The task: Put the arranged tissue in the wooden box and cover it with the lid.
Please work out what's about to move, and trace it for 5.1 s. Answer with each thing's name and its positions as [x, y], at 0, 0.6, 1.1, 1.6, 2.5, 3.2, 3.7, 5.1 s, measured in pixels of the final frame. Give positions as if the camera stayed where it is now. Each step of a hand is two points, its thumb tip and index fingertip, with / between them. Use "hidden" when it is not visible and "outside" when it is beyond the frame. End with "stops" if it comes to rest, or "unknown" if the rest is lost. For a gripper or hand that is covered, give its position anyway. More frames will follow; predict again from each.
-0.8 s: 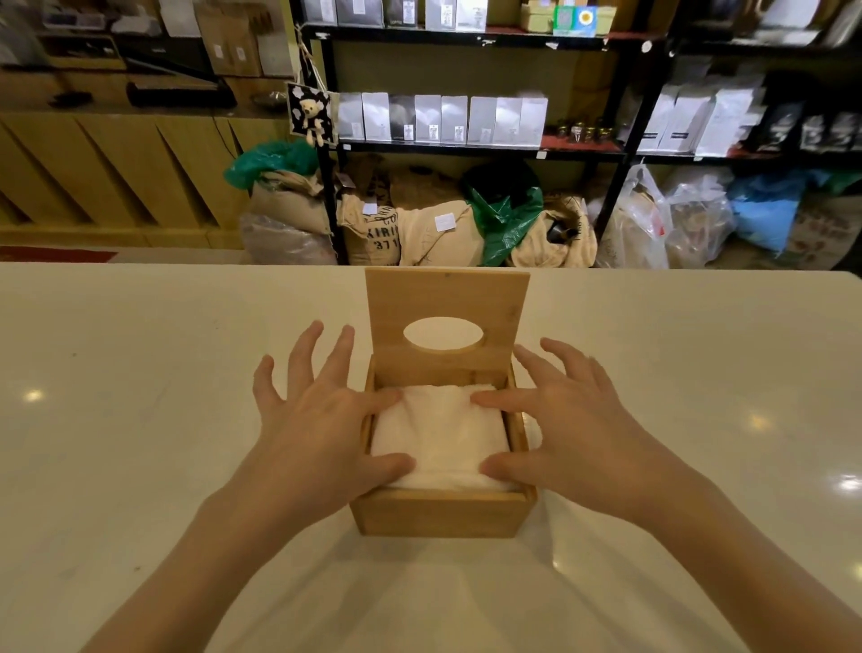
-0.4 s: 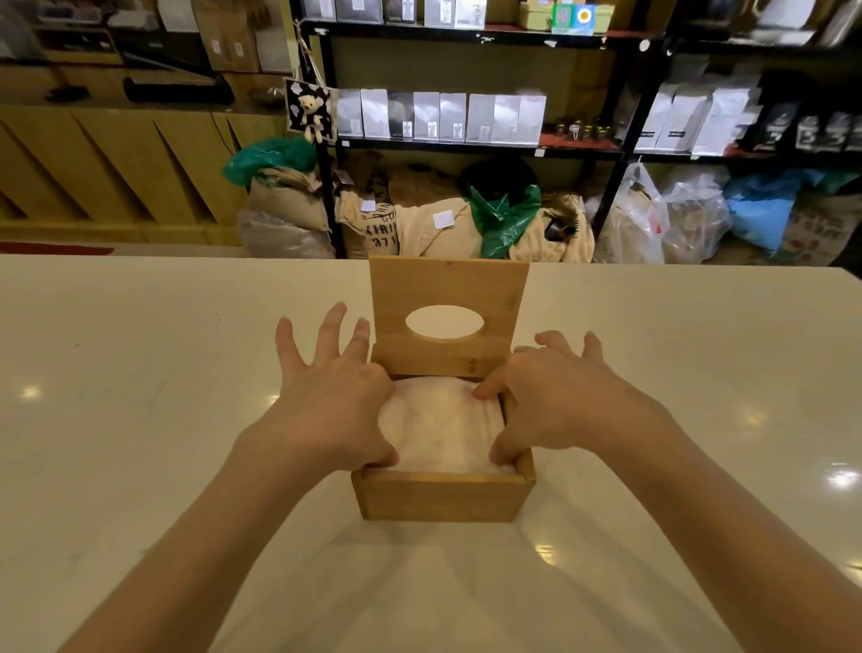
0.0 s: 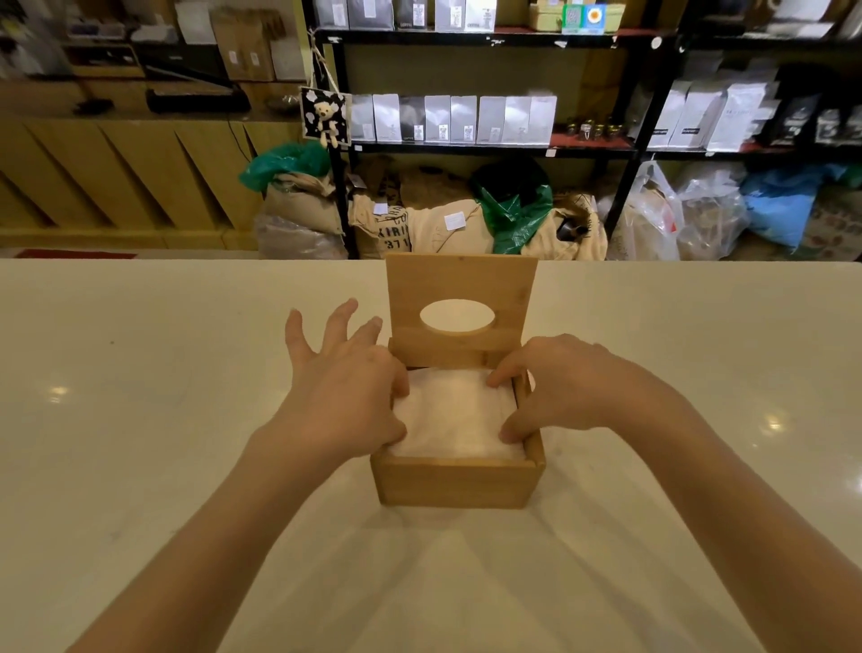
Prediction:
wooden lid with oval hole: [459, 311] [459, 311] [459, 311] [459, 311] [459, 311] [459, 316] [458, 371] [451, 416]
left hand: [399, 427]/[406, 390] [416, 434]/[411, 395] [461, 426]/[451, 374] [452, 413]/[451, 391] [445, 399]/[438, 339] [430, 308]/[437, 226] [438, 443]/[421, 337] [451, 429]/[441, 341]
right hand: [489, 437]/[482, 377] [483, 437]/[486, 374] [446, 421]/[449, 369] [464, 406]/[447, 375] [488, 400]/[471, 338] [477, 309]/[470, 225] [471, 452]/[485, 346] [425, 404]/[423, 406]

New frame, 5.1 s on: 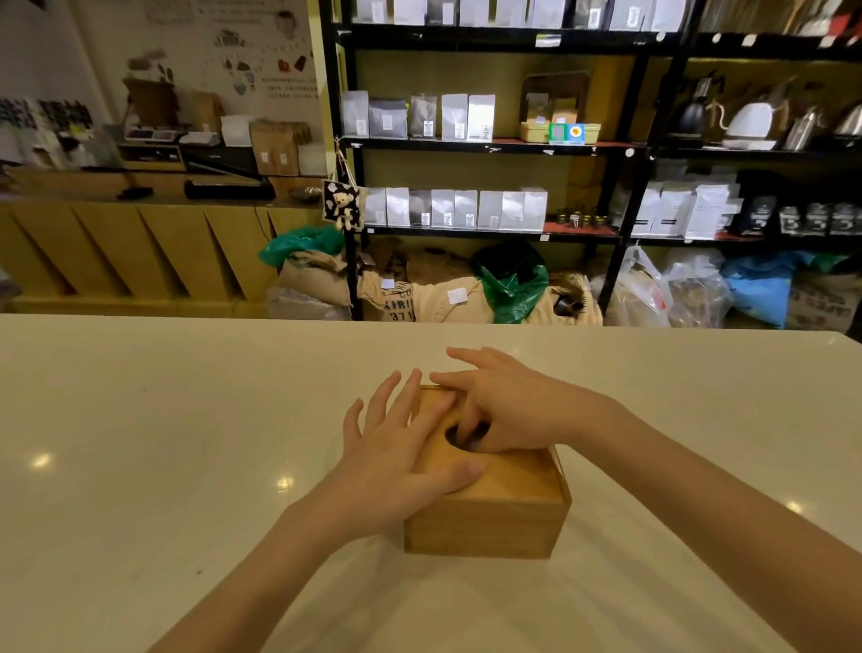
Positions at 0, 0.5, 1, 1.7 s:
white tissue stack: hidden hidden [479, 428] [470, 408]
left hand: [475, 462]/[463, 384] [474, 461]/[461, 385] [475, 460]/[460, 383] [449, 387]/[455, 375]
right hand: [448, 443]/[445, 448] [445, 439]/[448, 452] [468, 400]/[461, 406] [454, 433]/[506, 413]

